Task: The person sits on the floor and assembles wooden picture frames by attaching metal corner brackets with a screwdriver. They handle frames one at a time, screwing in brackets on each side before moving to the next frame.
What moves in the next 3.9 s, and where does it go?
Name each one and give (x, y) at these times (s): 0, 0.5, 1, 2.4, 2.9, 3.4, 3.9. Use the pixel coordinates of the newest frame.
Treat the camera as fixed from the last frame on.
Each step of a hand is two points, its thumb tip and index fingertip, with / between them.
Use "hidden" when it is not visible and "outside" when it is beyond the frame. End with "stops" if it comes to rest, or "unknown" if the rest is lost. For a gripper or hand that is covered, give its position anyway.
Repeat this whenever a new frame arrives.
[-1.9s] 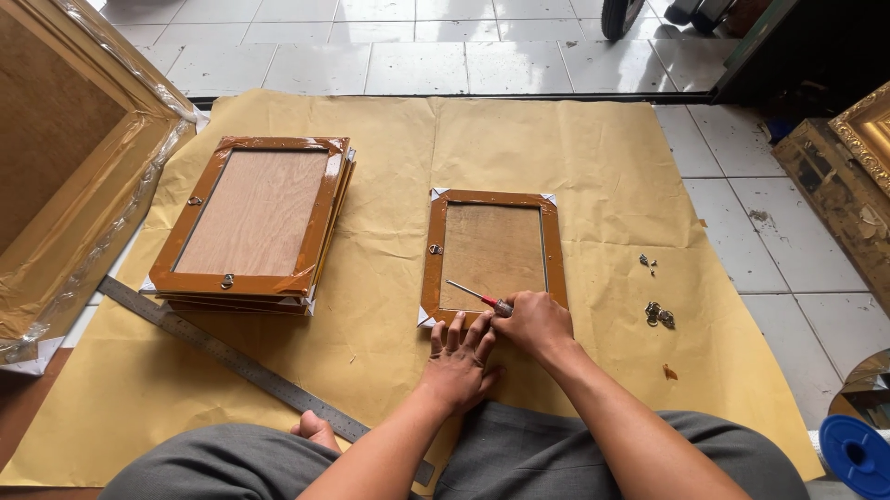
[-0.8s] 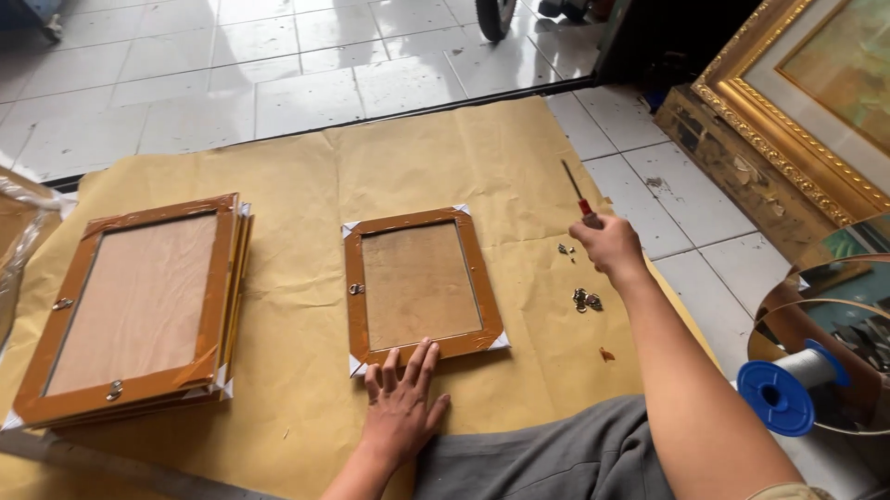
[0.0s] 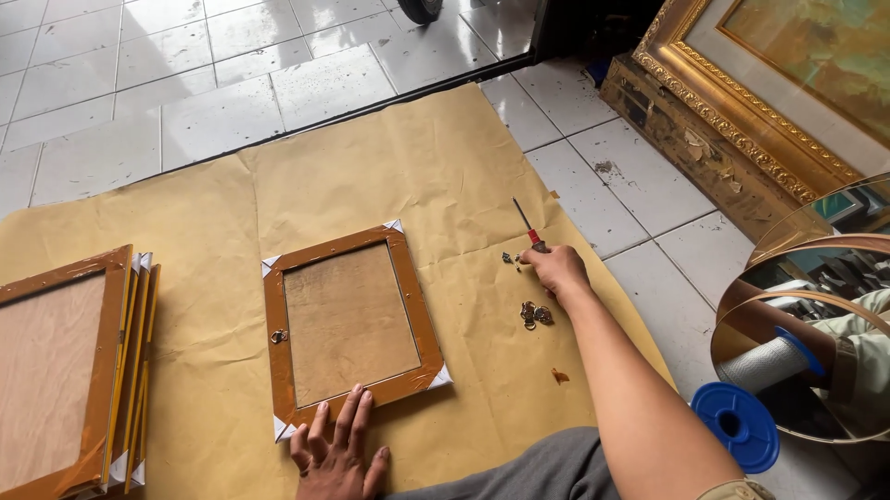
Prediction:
red and clear-handled screwdriver: (534, 237) (530, 248) (377, 371) (502, 285) (555, 280) (550, 285) (459, 331)
small brown wooden picture frame: (353, 324) (353, 324) (353, 324) (353, 324) (350, 324) (349, 318) (316, 362)
metal ring hanger: (278, 336) (278, 336) (278, 336) (278, 336) (278, 336) (278, 336) (280, 416)
metal ring hanger: hidden hidden (357, 405) (485, 314) (539, 311) (533, 315) hidden
left hand: (384, 449)/(367, 396) (384, 452)/(361, 399) (367, 467)/(336, 410) (370, 482)/(347, 422) (357, 432)/(339, 399) (354, 418)/(343, 390) (377, 419)/(365, 383)
right hand: (520, 256)/(529, 266) (518, 269)/(535, 282) (387, 386)/(396, 392) (485, 315)/(490, 304) (544, 309)/(543, 308) (541, 319)/(546, 319) (465, 355)/(471, 348)

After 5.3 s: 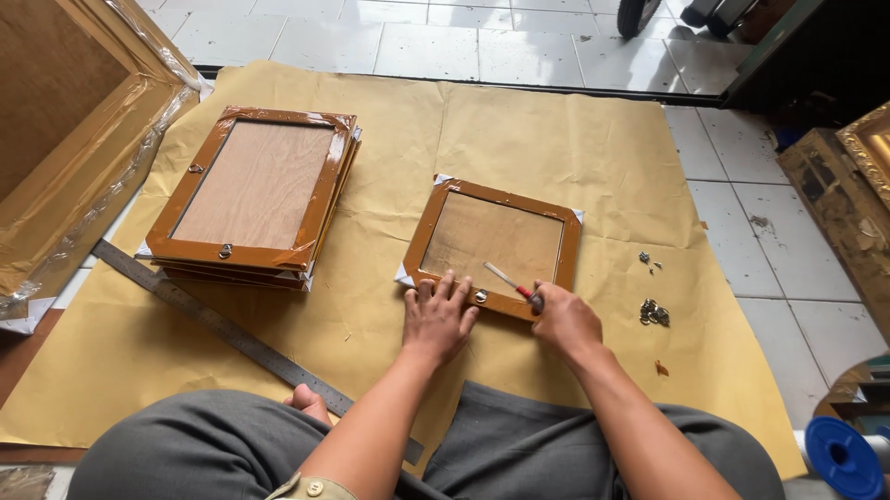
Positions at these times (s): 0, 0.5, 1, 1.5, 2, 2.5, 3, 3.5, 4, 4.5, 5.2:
red and clear-handled screwdriver: (526, 293) (567, 320) (531, 282) (527, 261) (531, 268) (525, 272) (526, 272) (529, 274) (522, 287) stops
small brown wooden picture frame: (494, 246) (496, 265) (497, 261) (505, 261) stops
metal ring hanger: (481, 294) (495, 314) (507, 309) stops
left hand: (475, 311)/(468, 282) (449, 376)/(447, 325) (493, 360)/(497, 308) (508, 366)/(513, 314) (509, 367)/(514, 314) (509, 367)/(512, 314) (508, 366)/(513, 315) (507, 366)/(512, 314) (509, 369)/(512, 317) (512, 378)/(512, 318) (511, 378)/(511, 318)
right hand: (545, 323)/(540, 314) (564, 350)/(570, 340) (553, 286)/(576, 266) (523, 253)/(537, 228) (527, 260)/(542, 239) (521, 263)/(536, 242) (522, 262)/(536, 241) (527, 261)/(545, 246) (505, 248)/(550, 269) (522, 274)/(554, 274) (508, 241)/(554, 255)

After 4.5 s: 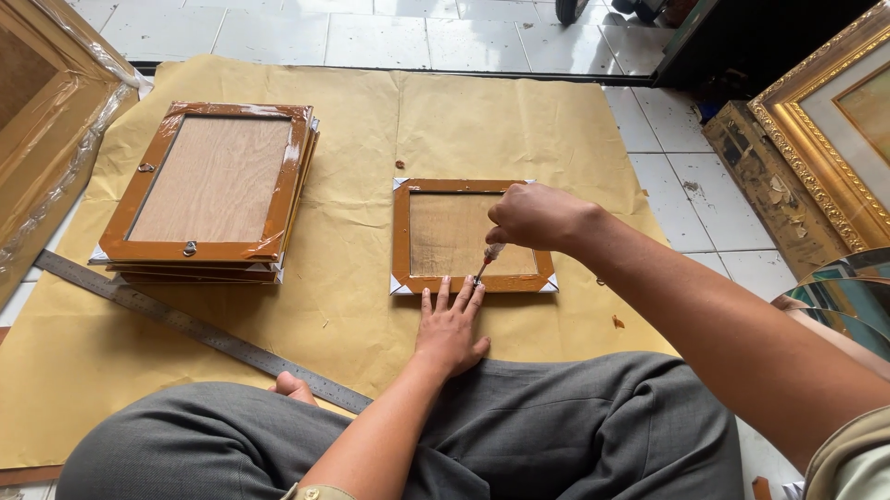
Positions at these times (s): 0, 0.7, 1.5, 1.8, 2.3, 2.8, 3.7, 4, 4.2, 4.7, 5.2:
right hand: (488, 241)/(516, 239) (472, 212)/(515, 224) (480, 259)/(473, 236) (496, 219)/(520, 230) (490, 258)/(483, 255) (481, 261)/(492, 237) (485, 243)/(494, 238) (476, 250)/(477, 266) (477, 254)/(451, 238) (481, 260)/(488, 243) (487, 254)/(462, 201)

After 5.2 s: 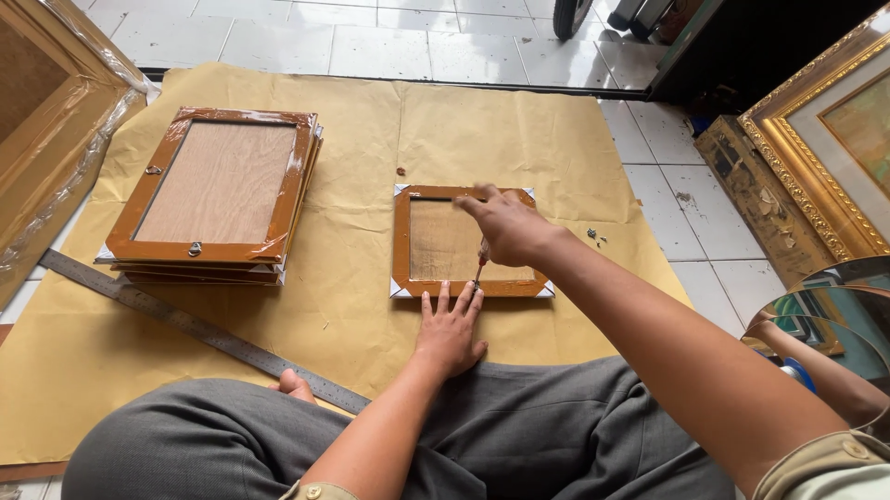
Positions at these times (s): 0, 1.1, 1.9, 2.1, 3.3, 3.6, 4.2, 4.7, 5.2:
red and clear-handled screwdriver: (484, 256) (475, 266) (482, 257) (478, 266) (486, 259) (477, 264) (523, 272) (481, 268) (487, 257)
right hand: (486, 258)/(462, 207) (443, 267)/(455, 183) (480, 260)/(465, 234) (451, 264)/(464, 181) (482, 246)/(498, 239) (479, 260)/(483, 266) (525, 286)/(527, 289) (477, 275)/(483, 282) (479, 272)/(483, 278)

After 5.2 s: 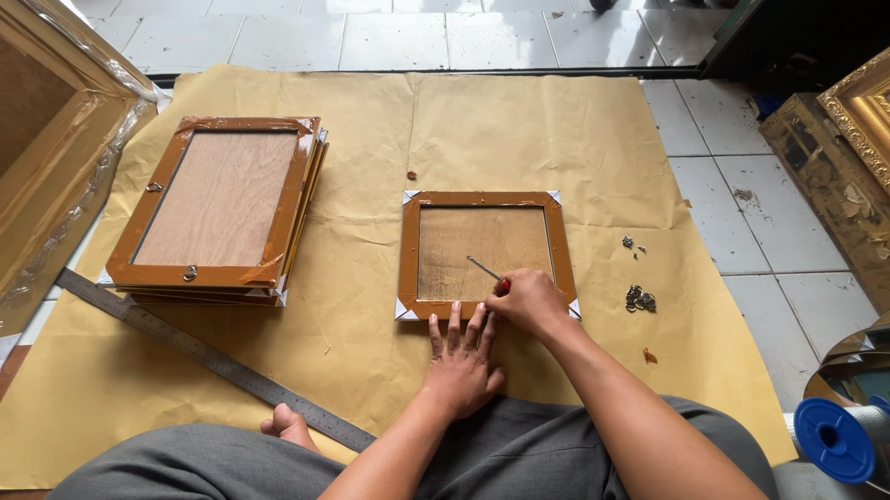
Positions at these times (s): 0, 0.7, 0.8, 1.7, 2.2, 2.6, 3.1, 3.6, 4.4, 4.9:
red and clear-handled screwdriver: (502, 282) (663, 233) (712, 226) (669, 242) (630, 250) (500, 311) (490, 308) (481, 301) (751, 257) (690, 273)
metal ring hanger: (487, 308) (487, 308) (487, 308) (487, 308) (487, 308) (487, 308) (477, 311) (553, 293) (702, 257) (661, 286)
left hand: (503, 369)/(494, 312) (499, 364)/(495, 312) (500, 360)/(495, 310) (489, 318)/(490, 315) (470, 317)/(473, 321) (459, 346)/(468, 323) (482, 352)/(459, 309) (483, 354)/(461, 307) (492, 354)/(482, 303) (497, 344)/(493, 307)
right hand: (493, 300)/(497, 305) (632, 241)/(636, 243) (675, 227)/(677, 234) (650, 239)/(652, 255) (605, 245)/(604, 253) (494, 321)/(497, 320) (481, 322)/(482, 301) (473, 319)/(483, 315) (714, 257)/(722, 273) (667, 288)/(691, 291)

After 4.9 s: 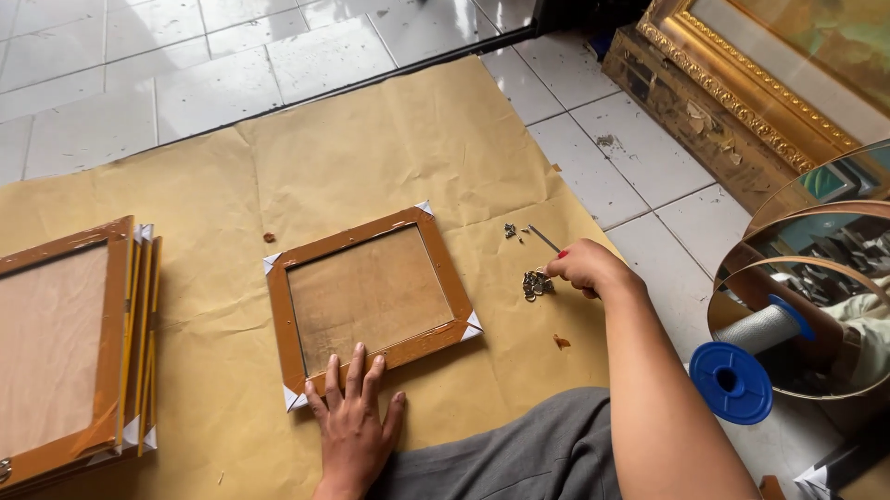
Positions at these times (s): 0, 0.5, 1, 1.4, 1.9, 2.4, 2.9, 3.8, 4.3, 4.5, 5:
red and clear-handled screwdriver: (562, 254) (545, 248) (479, 310) (490, 309) (693, 336) outside outside outside outside outside outside
small brown wooden picture frame: (370, 300) (370, 300) (365, 298) (364, 293) (423, 215) outside outside outside outside outside outside
left hand: (401, 397)/(382, 360) (399, 397)/(380, 353) (297, 384)/(270, 374) (280, 406)/(269, 374) (264, 396)/(260, 338) outside outside outside outside outside outside
right hand: (547, 276)/(568, 272) (522, 252)/(536, 276) (481, 326)/(479, 340) (473, 326)/(473, 317) (642, 298)/(649, 286) outside outside outside outside outside outside

